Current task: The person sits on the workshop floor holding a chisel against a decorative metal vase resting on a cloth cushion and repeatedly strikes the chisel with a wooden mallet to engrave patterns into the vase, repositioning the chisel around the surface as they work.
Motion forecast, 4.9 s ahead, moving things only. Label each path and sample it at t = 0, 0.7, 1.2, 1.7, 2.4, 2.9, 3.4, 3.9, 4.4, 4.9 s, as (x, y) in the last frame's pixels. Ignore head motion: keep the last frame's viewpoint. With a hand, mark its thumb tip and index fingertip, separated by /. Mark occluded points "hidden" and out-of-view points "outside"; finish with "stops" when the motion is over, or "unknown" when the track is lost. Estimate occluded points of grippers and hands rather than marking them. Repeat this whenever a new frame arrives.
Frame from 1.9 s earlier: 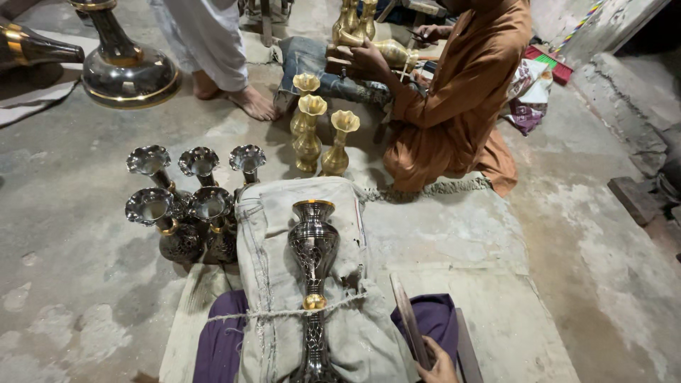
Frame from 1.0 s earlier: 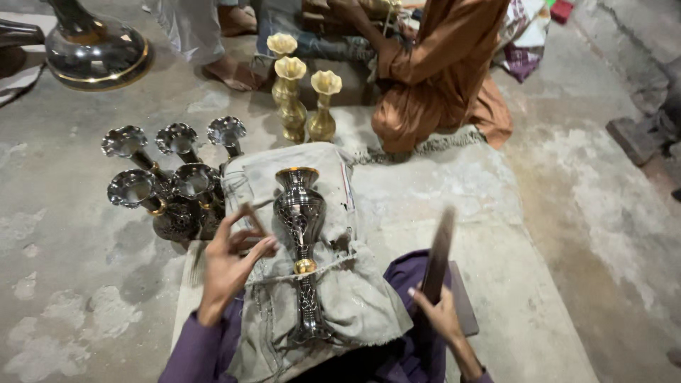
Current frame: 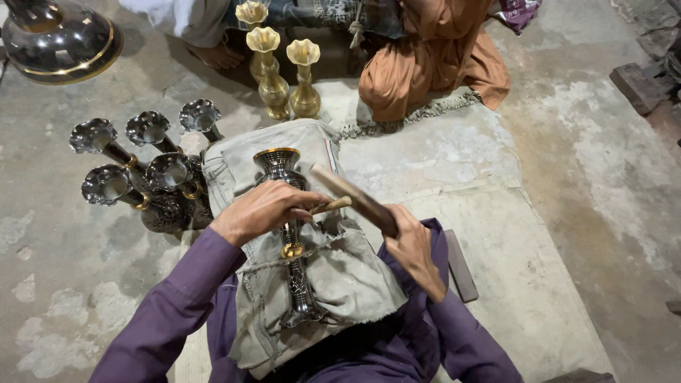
long flat wooden mallet: (360, 203) (380, 214) (373, 199) (360, 180) (324, 140) (367, 150) (402, 210) (427, 201) (419, 222) (365, 184)
small wooden-handled chisel: (326, 207) (324, 209) (318, 199) (279, 194) (288, 189) (313, 192) (330, 209) (327, 209) (333, 217) (276, 201)
left hand: (312, 220)/(326, 197) (314, 217)/(327, 196) (307, 213)/(316, 187) (292, 209)/(277, 186) (292, 206)/(285, 183) (305, 212)/(309, 184) (315, 220)/(331, 197) (317, 223)/(331, 194) (320, 225)/(335, 206) (291, 217)/(274, 193)
right hand: (387, 230)/(384, 208) (390, 225)/(394, 210) (409, 230)/(399, 200) (392, 199)/(366, 164) (372, 168)/(343, 133) (388, 193)/(377, 151) (399, 226)/(405, 203) (407, 227)/(415, 209) (406, 234)/(409, 217) (400, 210)/(385, 172)

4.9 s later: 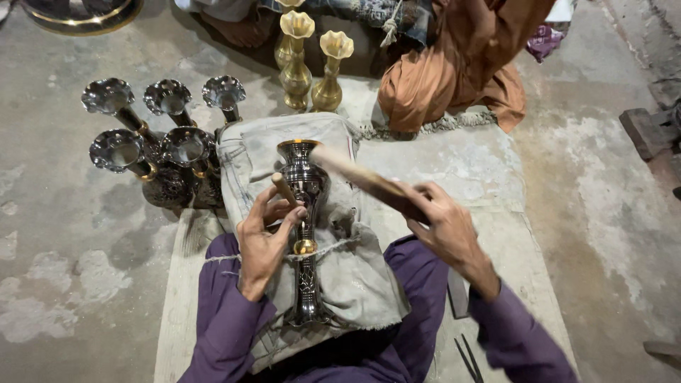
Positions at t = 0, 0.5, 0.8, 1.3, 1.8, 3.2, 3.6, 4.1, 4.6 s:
long flat wooden mallet: (378, 187) (366, 160) (350, 159) (374, 163) (324, 148) (381, 187) (385, 217) (307, 303) (311, 293)
small wooden-handled chisel: (286, 191) (286, 193) (279, 200) (282, 199) (285, 199) (335, 196) (338, 206) (267, 235) (274, 229)
left hand: (300, 211)/(286, 184) (299, 213)/(283, 185) (295, 214)/(274, 191) (297, 212)/(276, 186) (299, 211)/(279, 189) (320, 216)/(332, 187) (315, 212)/(341, 190) (285, 246)/(262, 225) (291, 251)/(269, 222)
right hand: (408, 219)/(401, 179) (394, 168)/(364, 131) (368, 157)/(333, 130) (387, 157)/(356, 137) (373, 157)/(344, 128) (406, 223)/(408, 187) (399, 249)/(404, 227) (343, 318)/(336, 289) (337, 314)/(335, 292)

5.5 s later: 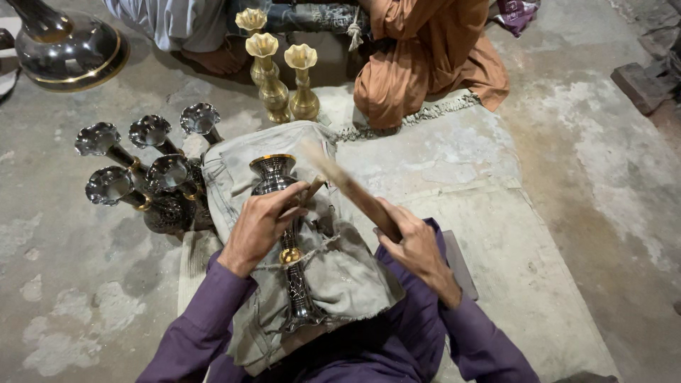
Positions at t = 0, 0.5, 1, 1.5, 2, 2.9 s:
long flat wooden mallet: (356, 195) (361, 177) (389, 186) (413, 205) (387, 200) (402, 197)
small wooden-handled chisel: (311, 190) (311, 192) (324, 199) (329, 211) (328, 201) (329, 202)
left hand: (305, 212)/(308, 182) (307, 211)/(309, 184) (314, 214)/(326, 188) (315, 217)/(335, 197) (316, 215)/(332, 189) (315, 211)/(331, 190)
right hand: (375, 234)/(378, 196) (396, 215)/(389, 176) (393, 230)/(396, 204) (387, 229)/(390, 215) (385, 229)/(391, 214) (386, 225)/(387, 208)

